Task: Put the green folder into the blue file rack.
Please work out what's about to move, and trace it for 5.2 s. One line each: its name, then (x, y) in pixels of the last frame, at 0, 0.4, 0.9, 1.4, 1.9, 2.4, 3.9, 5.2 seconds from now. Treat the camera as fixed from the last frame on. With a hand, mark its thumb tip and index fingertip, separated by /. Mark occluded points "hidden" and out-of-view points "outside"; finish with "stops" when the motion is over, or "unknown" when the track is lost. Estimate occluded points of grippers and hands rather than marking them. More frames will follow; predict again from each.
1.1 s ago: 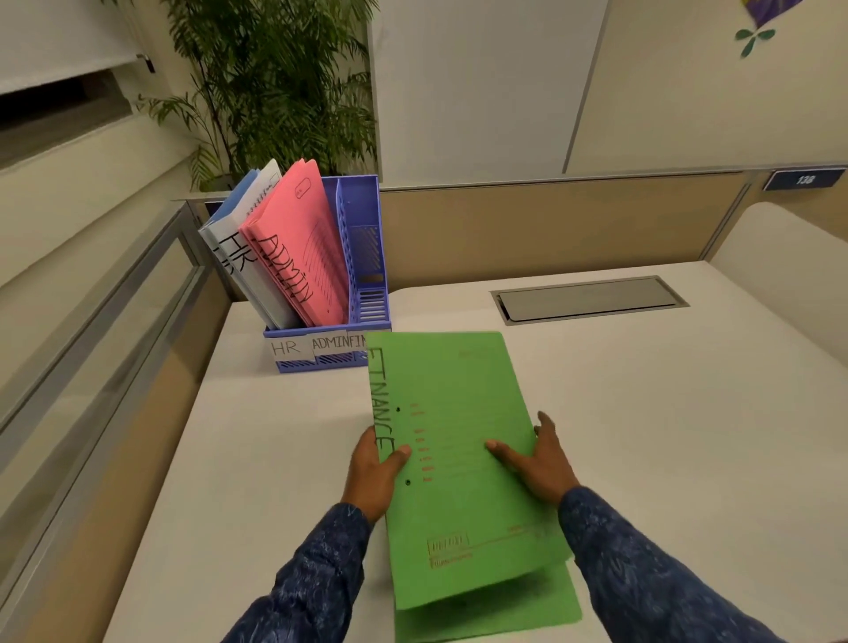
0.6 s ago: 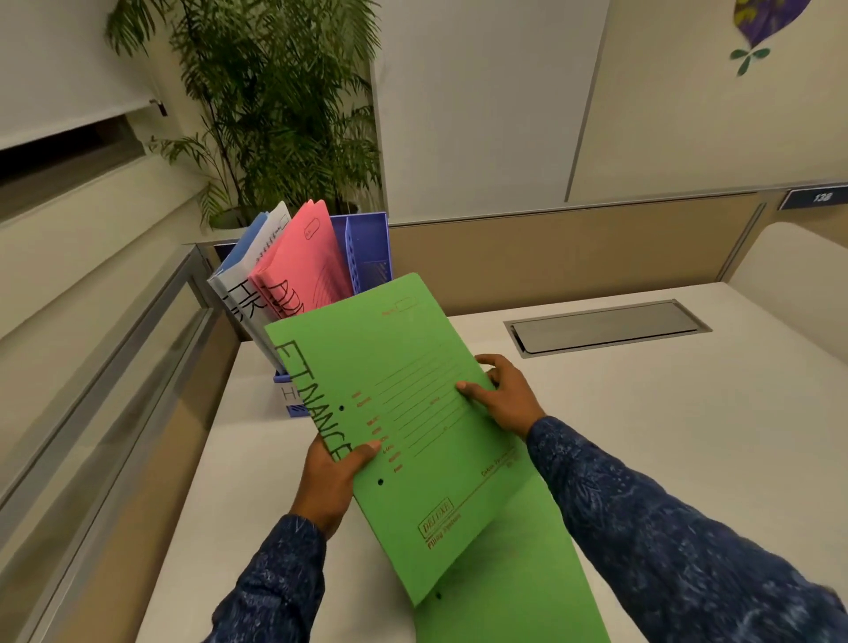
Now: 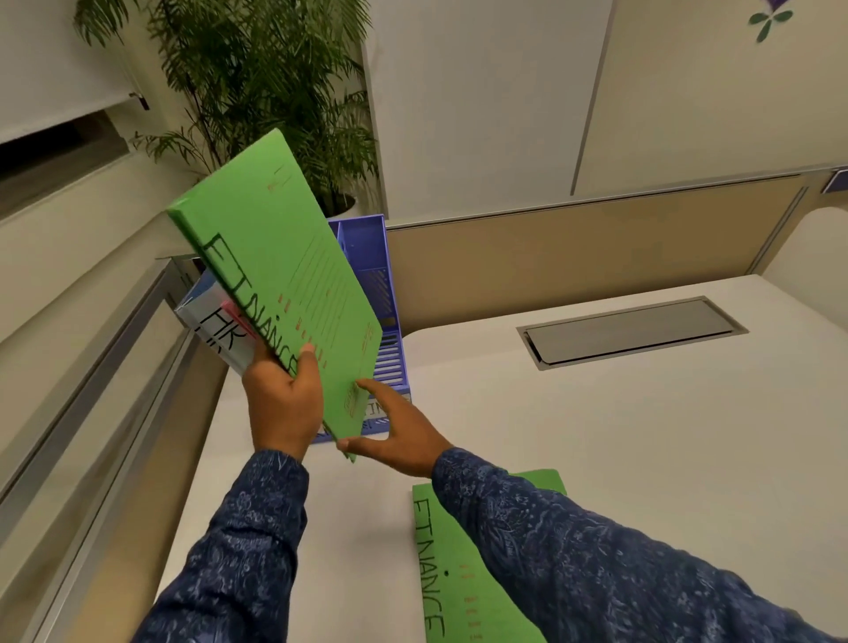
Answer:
green FINANCE folder: (292, 285) (303, 236) (320, 238) (350, 285) (357, 313) stops
green FINANCE folder: (474, 583) (474, 583) (474, 583) (474, 583) (474, 583) (474, 583) (492, 568) (257, 233)
left hand: (305, 345)/(304, 356) (321, 298)/(321, 325) (337, 296)/(322, 310) (347, 329)/(331, 319) (365, 384)/(329, 358) (419, 539)/(382, 500) (430, 576)/(421, 546) (291, 283)/(286, 286)
right hand: (340, 446)/(359, 382) (356, 398)/(372, 365) (374, 381)/(386, 388) (369, 381)/(383, 384) (396, 410)/(410, 371) (480, 527)/(500, 468) (527, 579)/(575, 517) (323, 398)/(346, 336)

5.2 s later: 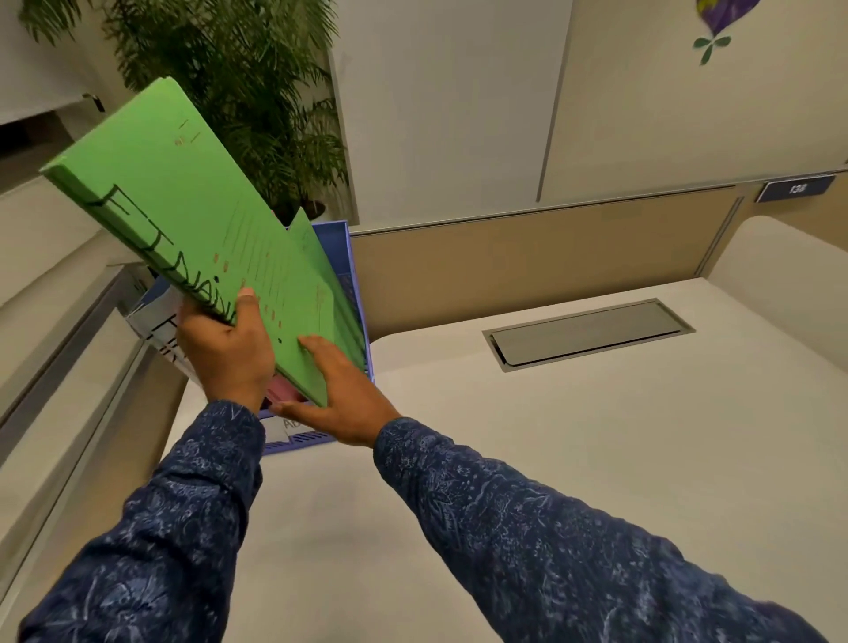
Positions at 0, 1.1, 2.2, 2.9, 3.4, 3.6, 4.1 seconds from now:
green FINANCE folder: (212, 239) (292, 264) (301, 270) stops
left hand: (244, 287)/(239, 291) (276, 241)/(232, 194) (280, 235)/(240, 196) (295, 241)/(243, 193) (289, 247)/(231, 196) stops
right hand: (280, 404)/(305, 341) (337, 361)/(336, 318) (342, 376)/(358, 341) (354, 380)/(368, 363) (357, 378)/(372, 364) (352, 376)/(366, 366) (361, 375)/(366, 360)

